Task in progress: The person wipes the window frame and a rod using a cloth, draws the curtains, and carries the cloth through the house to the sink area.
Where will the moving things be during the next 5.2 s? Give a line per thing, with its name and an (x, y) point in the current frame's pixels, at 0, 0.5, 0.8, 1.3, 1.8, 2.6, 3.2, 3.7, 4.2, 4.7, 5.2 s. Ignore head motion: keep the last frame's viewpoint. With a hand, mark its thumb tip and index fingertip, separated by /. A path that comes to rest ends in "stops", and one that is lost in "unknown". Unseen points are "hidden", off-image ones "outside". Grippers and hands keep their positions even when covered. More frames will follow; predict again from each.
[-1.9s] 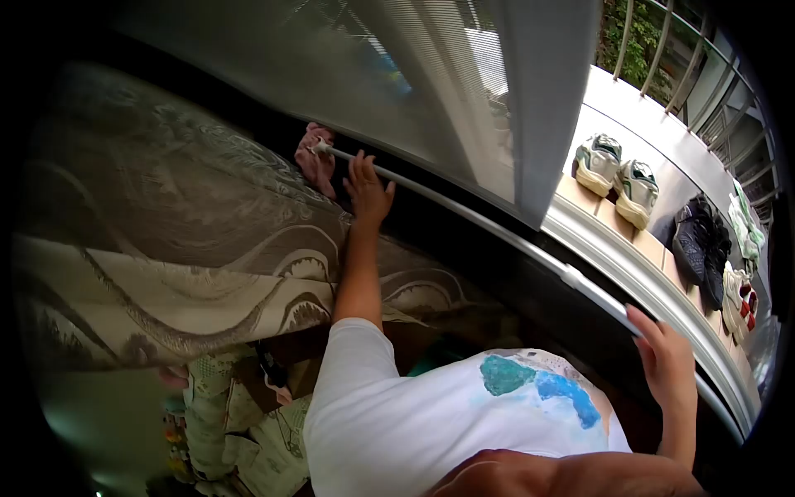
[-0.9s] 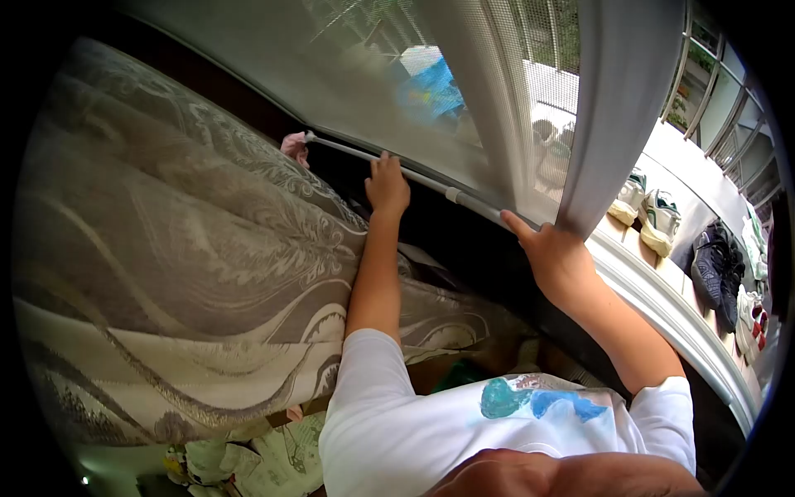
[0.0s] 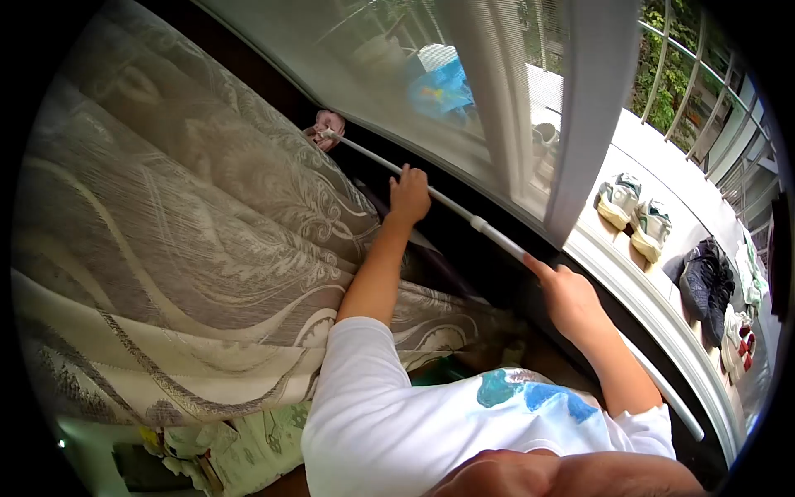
pink cloth: (327, 129) (388, 188) (469, 236) (463, 229) (568, 329) (604, 301) (699, 440) hidden hidden hidden hidden
white telescopic rod: (479, 225) (584, 378) (636, 441) (628, 357) (587, 325) (630, 360) hidden hidden hidden hidden hidden
left hand: (422, 189)/(420, 179) (566, 350)/(564, 340) (635, 469)/(645, 459) (496, 234)/(484, 220) (560, 367)/(578, 337) (608, 285)/(627, 269) (714, 444)/(729, 433) unknown
right hand: (554, 291)/(530, 260) outside/(666, 480) unknown

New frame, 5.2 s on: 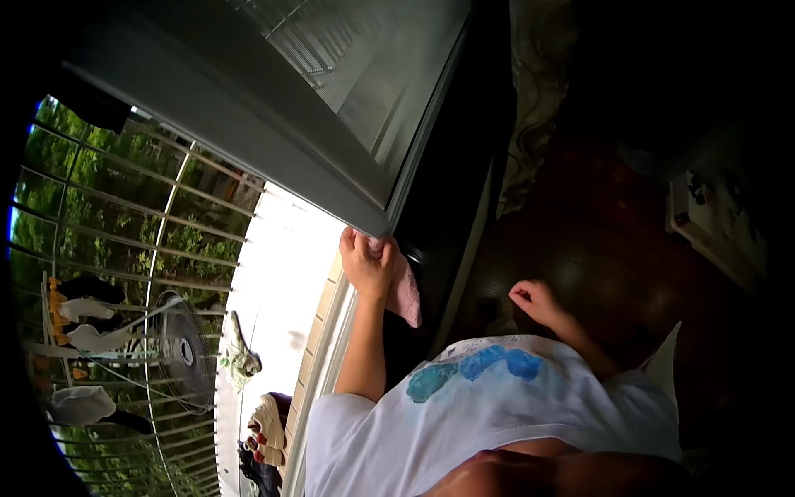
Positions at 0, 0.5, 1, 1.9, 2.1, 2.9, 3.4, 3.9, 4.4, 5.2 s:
pink cloth: (399, 281) (377, 312) (345, 399) (351, 431) (381, 371) (486, 135) (486, 115) (494, 135) (501, 157) (659, 183)
left hand: (386, 241)/(368, 228) (373, 302)/(349, 293) (338, 384)/(312, 388) (361, 429)/(337, 429) (395, 368)/(370, 359) (496, 136)/(478, 117) (487, 82)/(473, 69) (473, 85)/(459, 75) (530, 151)/(517, 137) (666, 188)/(658, 180)
right hand: (509, 298)/(510, 296) (426, 257)/(424, 254) (399, 287)/(403, 286) (400, 282)/(411, 283) (401, 282)/(413, 282) (628, 317)/(630, 319) (618, 299)/(618, 306) (609, 291)/(608, 296) (651, 313)/(648, 317) (683, 349)/(681, 350)

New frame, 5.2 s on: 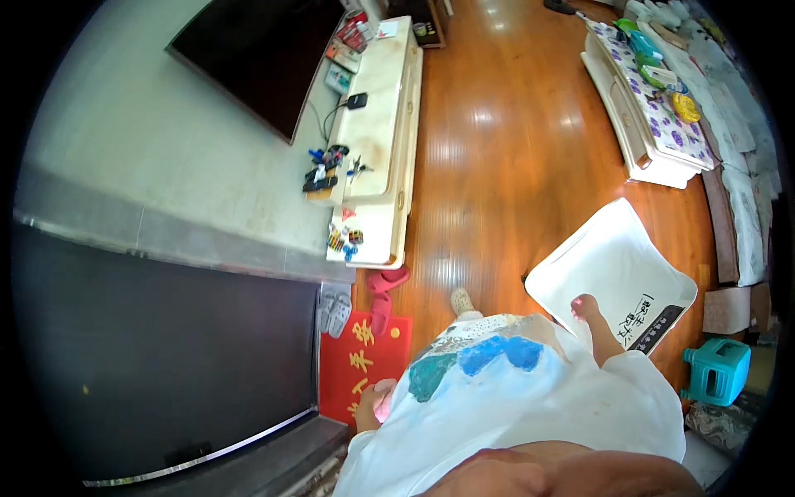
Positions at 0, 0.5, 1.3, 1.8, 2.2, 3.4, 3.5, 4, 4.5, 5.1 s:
pink cloth: (385, 399) (401, 241) (389, 151) (418, 53) (429, 37) outside outside outside outside outside
left hand: (388, 391)/(377, 389) (405, 230)/(401, 229) (396, 147)/(387, 154) (422, 48)/(416, 51) (434, 33)/(428, 39) outside outside outside outside outside
right hand: (569, 303)/(569, 307) (542, 269)/(544, 273) (537, 121)/(538, 123) (531, 90)/(533, 95) (539, 36)/(540, 40) outside outside outside outside outside

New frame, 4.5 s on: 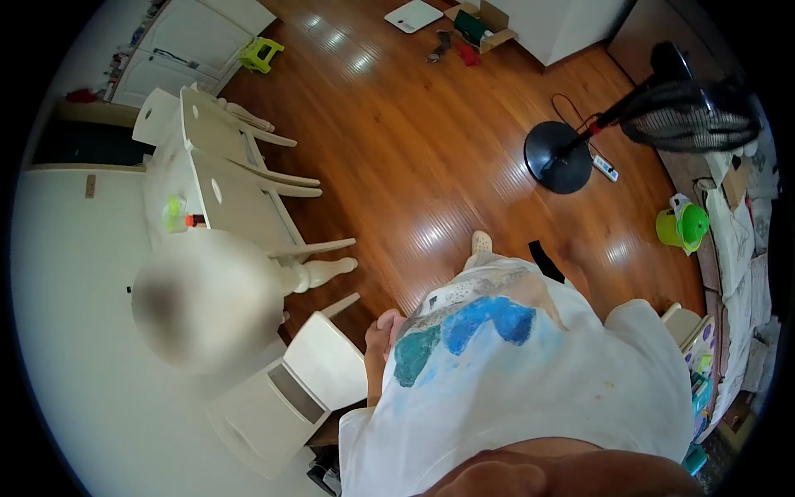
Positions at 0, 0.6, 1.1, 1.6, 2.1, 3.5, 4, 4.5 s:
pink cloth: (391, 326) (338, 232) (301, 105) (271, 73) (252, 53) outside outside outside
left hand: (392, 320)/(384, 319) (342, 228)/(339, 236) (296, 97)/(297, 104) (278, 77)/(281, 86) (250, 47)/(253, 53) outside outside outside
right hand: (559, 250)/(559, 252) (489, 141)/(492, 144) (437, 73)/(442, 76) (379, 3)/(385, 4) outside/(347, 1) outside outside outside

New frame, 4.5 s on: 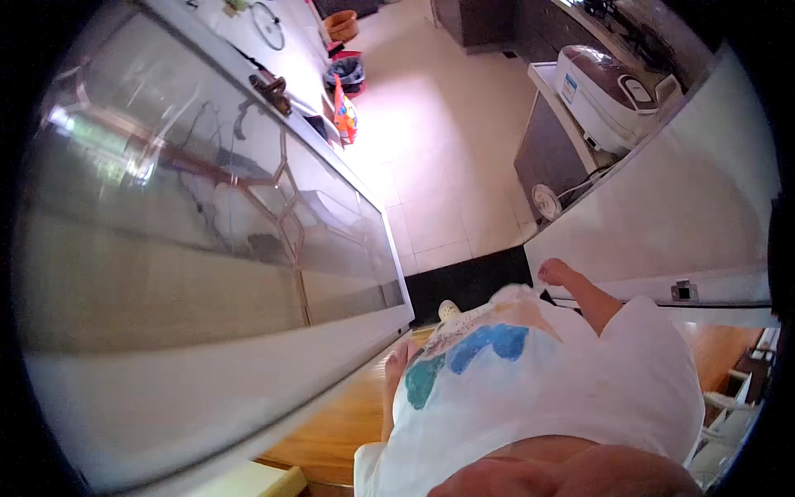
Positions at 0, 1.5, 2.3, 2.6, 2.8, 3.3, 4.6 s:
pink cloth: (411, 354) (362, 75) (344, 19) (340, 5) outside outside outside
left hand: (408, 351)/(407, 344) (358, 62)/(356, 73) (343, 44)/(343, 52) (330, 3)/(338, 5) outside outside outside
right hand: (539, 279)/(542, 278) (473, 83)/(474, 86) (421, 10)/(423, 11) (419, 7)/(420, 9) (413, 3)/(415, 4) outside outside

